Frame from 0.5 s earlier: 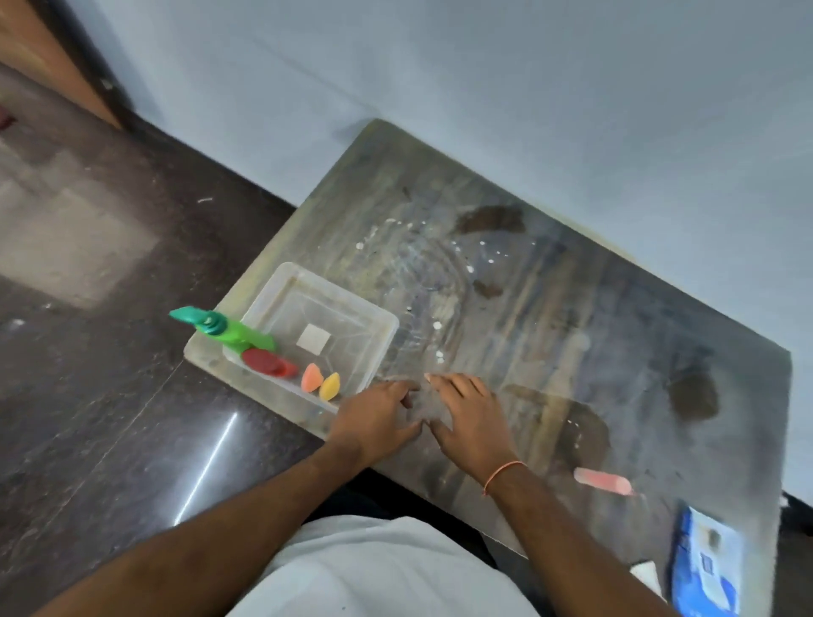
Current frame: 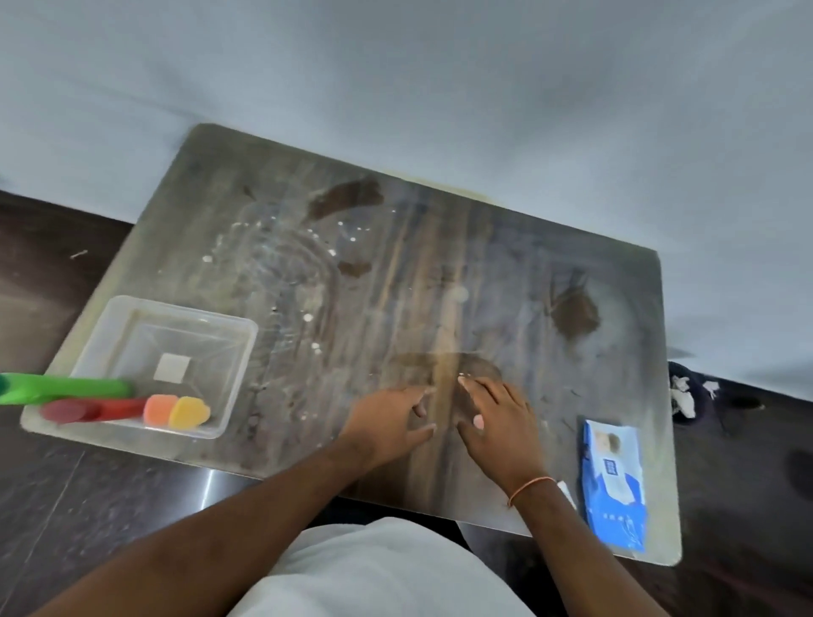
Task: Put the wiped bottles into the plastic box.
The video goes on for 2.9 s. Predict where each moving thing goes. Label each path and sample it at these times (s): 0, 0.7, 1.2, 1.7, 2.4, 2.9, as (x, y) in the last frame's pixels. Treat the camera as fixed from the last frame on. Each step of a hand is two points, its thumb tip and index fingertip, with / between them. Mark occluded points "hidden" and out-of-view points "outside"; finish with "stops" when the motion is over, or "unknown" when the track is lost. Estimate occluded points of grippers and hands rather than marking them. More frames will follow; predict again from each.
small pink bottle: (479, 421) (500, 422) (433, 397) (274, 394) (202, 410) (196, 420)
left hand: (435, 423)/(435, 383) (499, 423)/(497, 411) (432, 401)/(426, 390) (269, 405)/(262, 393) (197, 422)/(193, 414) (189, 428)/(188, 424)
right hand: (458, 424)/(463, 381) (511, 432)/(512, 418) (445, 406)/(438, 385) (280, 402)/(276, 380) (206, 416)/(200, 394) (198, 426)/(193, 404)

